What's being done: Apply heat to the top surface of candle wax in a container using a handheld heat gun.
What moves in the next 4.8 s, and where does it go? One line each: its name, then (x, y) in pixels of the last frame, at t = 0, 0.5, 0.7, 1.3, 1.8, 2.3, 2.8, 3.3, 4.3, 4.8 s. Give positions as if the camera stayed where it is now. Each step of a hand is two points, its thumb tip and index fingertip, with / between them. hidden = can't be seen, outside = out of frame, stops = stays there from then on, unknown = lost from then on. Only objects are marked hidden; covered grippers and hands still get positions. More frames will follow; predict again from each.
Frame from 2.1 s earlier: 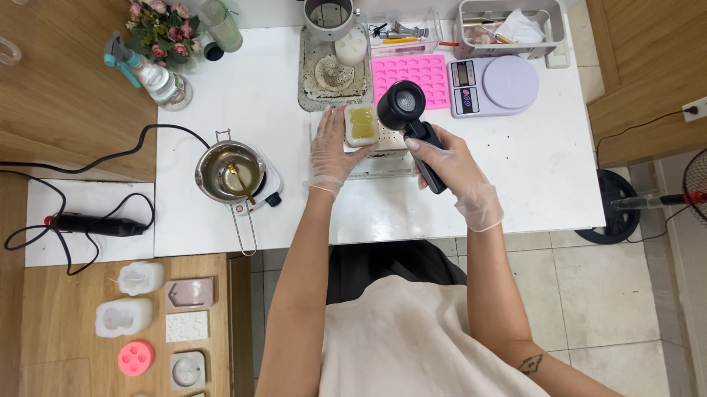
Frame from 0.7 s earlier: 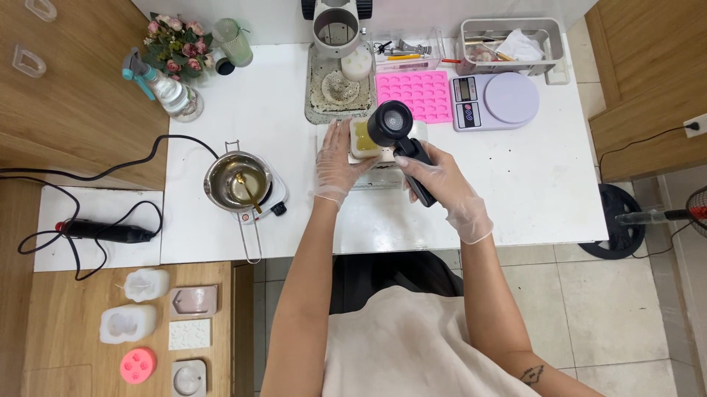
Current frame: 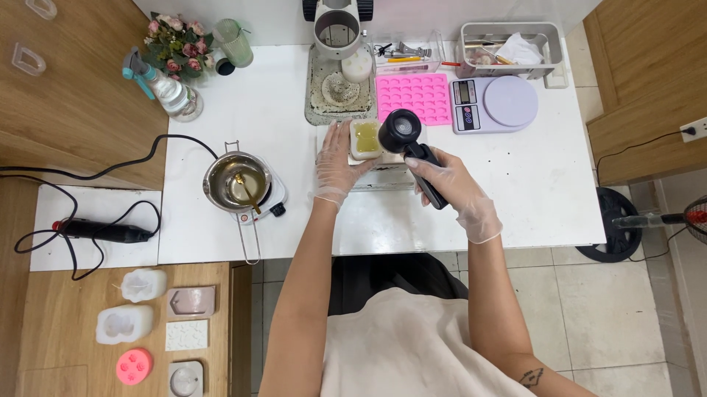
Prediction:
black handheld blower with round head: (412, 149) (394, 147) (407, 137) (408, 144) (424, 132) (423, 130) (435, 123) (422, 125) (399, 132) (396, 142)
right hand: (409, 163)/(414, 165) (390, 167)/(394, 157) (399, 158)/(405, 148) (404, 159)/(409, 160) (416, 148)/(421, 151) (414, 146)/(418, 149) (424, 135)/(430, 144) (414, 136)/(419, 143) (394, 148)/(401, 152) (392, 160)/(399, 160)

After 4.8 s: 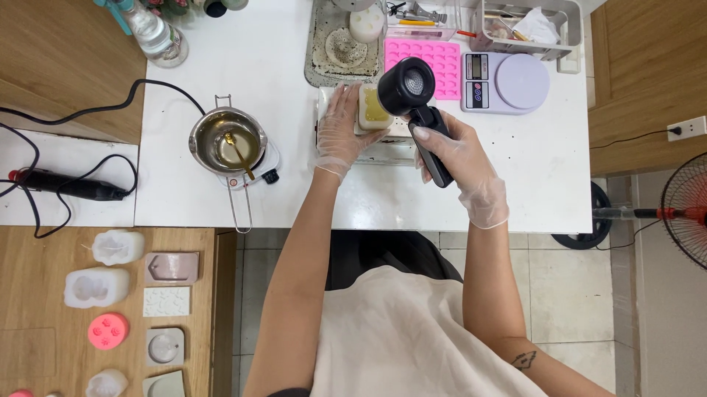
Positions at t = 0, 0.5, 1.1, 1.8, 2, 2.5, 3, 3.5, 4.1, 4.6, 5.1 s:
black handheld blower with round head: (418, 111) (448, 108) (446, 95) (430, 121) (444, 125) (451, 101) (418, 109) (435, 123) (430, 101) (427, 109) (439, 127)
right hand: (412, 130)/(417, 131) (445, 126)/(448, 129) (432, 108)/(437, 114) (427, 142)/(432, 141) (443, 144)/(447, 142) (443, 118)/(447, 123) (409, 128)/(414, 130) (434, 141)/(438, 142) (419, 119)/(427, 120) (419, 130)/(424, 131) (438, 145)/(439, 143)

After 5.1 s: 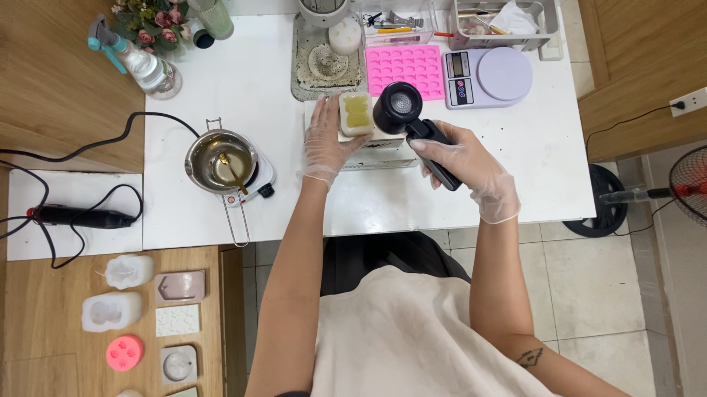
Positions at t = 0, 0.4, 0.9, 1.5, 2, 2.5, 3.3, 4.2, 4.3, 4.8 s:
black handheld blower with round head: (414, 128) (428, 109) (412, 104) (405, 125) (425, 106) (394, 126) (412, 112) (411, 122) (413, 114) (404, 96)
right hand: (414, 146)/(417, 143) (420, 127)/(425, 125) (405, 124)/(410, 125) (406, 147)/(408, 142) (418, 123)/(423, 126) (394, 146)/(397, 141) (408, 129)/(412, 125) (407, 141)/(413, 136) (409, 135)/(414, 128) (395, 118)/(404, 109)

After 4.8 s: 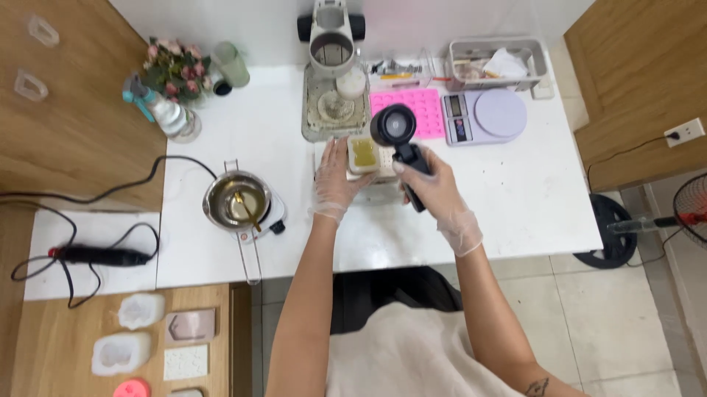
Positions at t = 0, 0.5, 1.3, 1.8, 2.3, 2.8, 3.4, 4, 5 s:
black handheld blower with round head: (402, 149) (414, 153) (415, 157) (410, 174) (411, 156) (396, 169) (434, 147) (402, 157) (416, 150)
left hand: (376, 179)/(348, 137) (375, 180)/(347, 141) (360, 186)/(333, 147) (362, 188)/(333, 148) (367, 188)/(337, 149) (367, 190)/(336, 149) (371, 187)/(344, 148) (377, 184)/(346, 145) (377, 184)/(346, 144)
right hand: (395, 168)/(403, 159) (411, 170)/(410, 158) (415, 167)/(408, 170) (414, 183)/(406, 184) (411, 167)/(405, 165) (400, 183)/(393, 182) (426, 155)/(429, 160) (397, 170)/(400, 172) (410, 161)/(412, 166)

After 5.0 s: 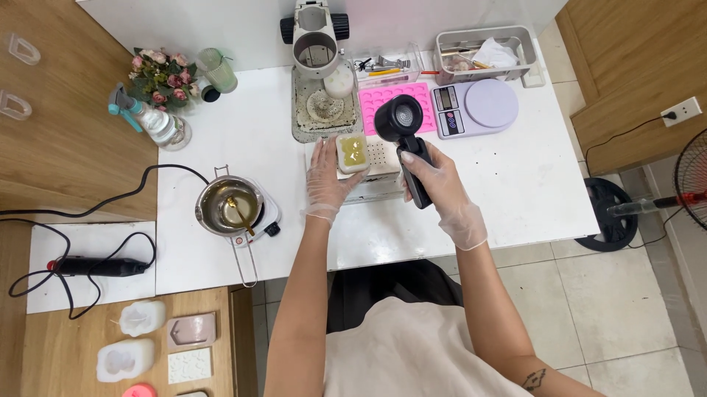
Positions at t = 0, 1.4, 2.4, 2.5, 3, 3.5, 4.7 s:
black handheld blower with round head: (407, 141) (401, 144) (386, 169) (394, 168) (402, 151) (392, 145) (398, 146)
right hand: (400, 154)/(403, 158) (395, 153)/(399, 159) (394, 178)/(395, 180) (400, 177)/(401, 180) (399, 155)/(402, 166) (392, 153)/(392, 160) (399, 154)/(399, 163)

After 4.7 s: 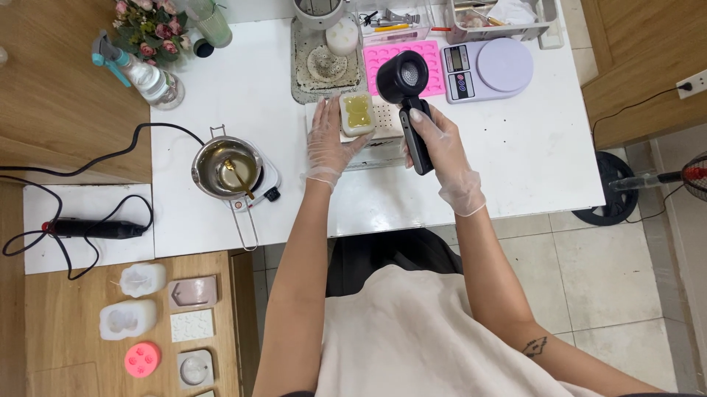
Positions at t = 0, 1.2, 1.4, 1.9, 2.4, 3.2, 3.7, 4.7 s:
black handheld blower with round head: (410, 103) (408, 105) (393, 121) (412, 130) (431, 101) (405, 131) (400, 143) (390, 118)
right hand: (411, 111)/(410, 123) (407, 115)/(405, 123) (395, 131)/(396, 136) (420, 140)/(416, 141) (432, 107)/(426, 122) (411, 139)/(406, 144) (406, 152)/(401, 152) (389, 125)/(395, 133)

